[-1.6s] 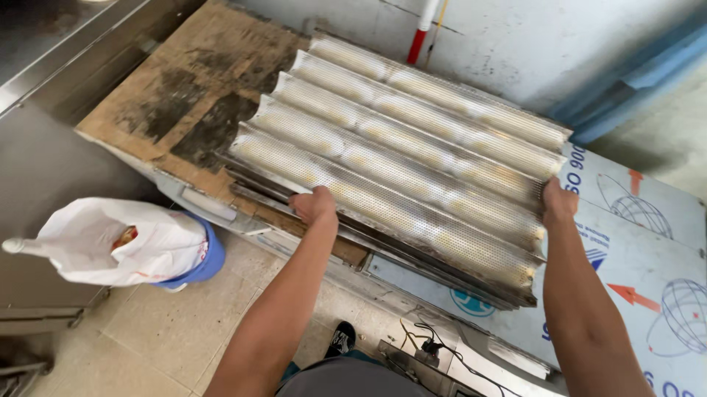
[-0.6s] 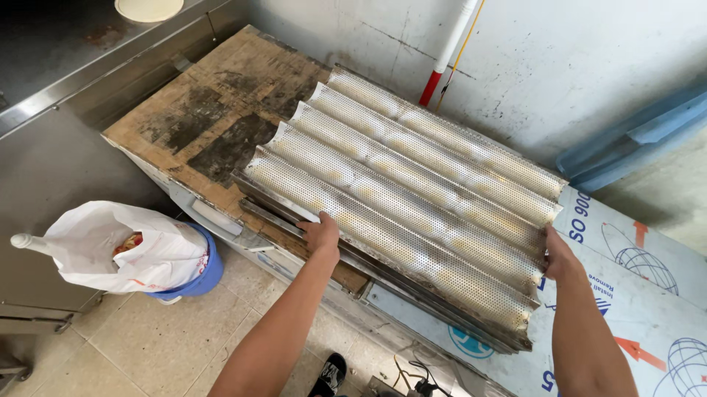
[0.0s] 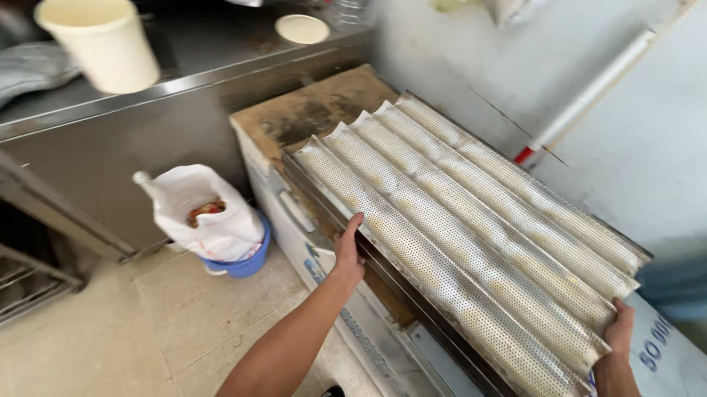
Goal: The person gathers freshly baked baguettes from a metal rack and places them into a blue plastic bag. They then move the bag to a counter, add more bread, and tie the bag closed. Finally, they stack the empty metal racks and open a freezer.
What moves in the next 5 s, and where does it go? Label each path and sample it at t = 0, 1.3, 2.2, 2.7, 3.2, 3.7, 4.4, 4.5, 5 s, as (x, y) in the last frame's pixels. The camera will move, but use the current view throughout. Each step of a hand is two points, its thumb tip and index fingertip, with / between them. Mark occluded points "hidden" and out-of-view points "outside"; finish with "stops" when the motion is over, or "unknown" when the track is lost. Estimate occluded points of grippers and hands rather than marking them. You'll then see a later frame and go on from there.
perforated metal baguette tray: (464, 237) outside outside outside outside outside outside stops
left hand: (359, 217)/(349, 229) outside outside outside outside outside outside outside outside
right hand: (619, 293)/(597, 284) (104, 220)/(116, 224) outside outside outside outside outside outside (102, 354)/(130, 339)

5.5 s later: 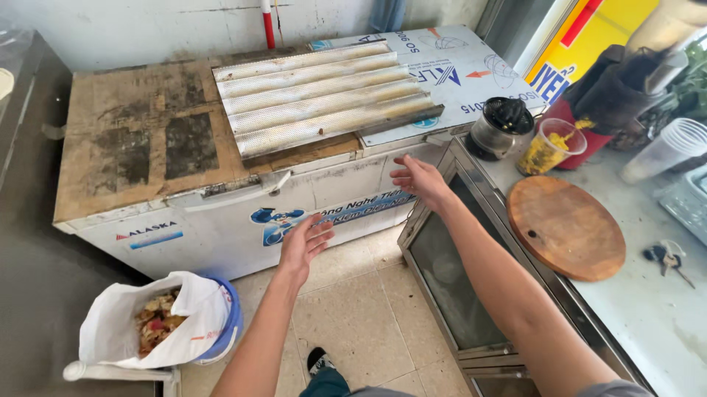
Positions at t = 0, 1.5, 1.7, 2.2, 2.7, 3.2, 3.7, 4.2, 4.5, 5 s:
perforated metal baguette tray with brown spot: (320, 97) (338, 91) (332, 95) (246, 241) outside outside outside outside outside outside
left hand: (309, 218)/(321, 216) (307, 146)/(312, 161) (300, 151)/(309, 168) (284, 348)/(286, 342) outside outside outside outside outside outside
right hand: (407, 156)/(394, 161) (403, 59)/(417, 63) (390, 57)/(399, 64) (279, 125)/(288, 127) (222, 269)/(232, 259) (246, 331)/(262, 319) outside outside outside outside

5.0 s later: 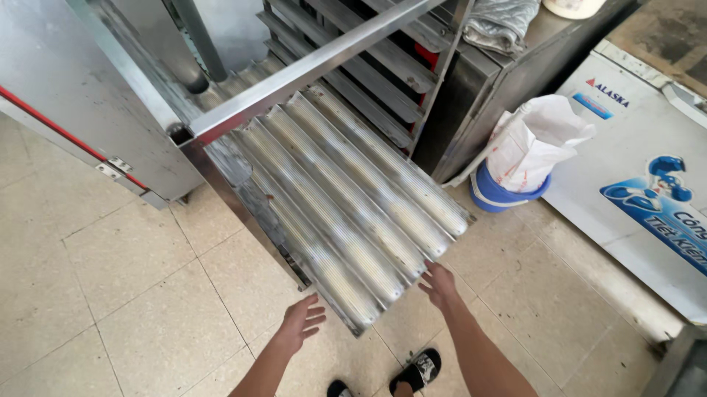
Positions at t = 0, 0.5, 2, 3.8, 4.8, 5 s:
perforated metal baguette tray with brown spot: (342, 204) (304, 149) hidden hidden hidden hidden
cardboard-covered chest freezer lid: (668, 39) (668, 39) outside hidden hidden hidden
steel tray with plastic cups: hidden hidden hidden outside (648, 170) (639, 175)
left hand: (314, 295)/(317, 298) (386, 265)/(394, 272) outside outside (643, 137)/(628, 135) (634, 143)/(626, 140)
right hand: (428, 261)/(426, 260) (397, 213)/(388, 200) (690, 143)/(694, 133) unknown

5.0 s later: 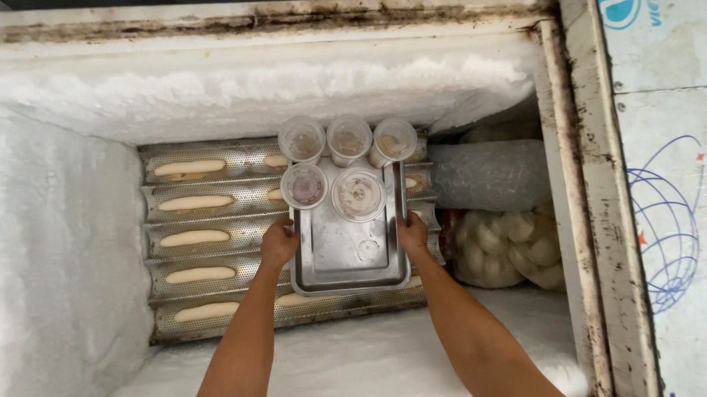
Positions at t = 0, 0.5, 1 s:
steel tray with plastic cups: (348, 226) (356, 237) (345, 252)
left hand: (300, 237)/(290, 222) (300, 259)/(296, 241) (275, 301)/(269, 271)
right hand: (401, 219)/(402, 217) (409, 226)/(409, 223) (431, 220)/(432, 214)

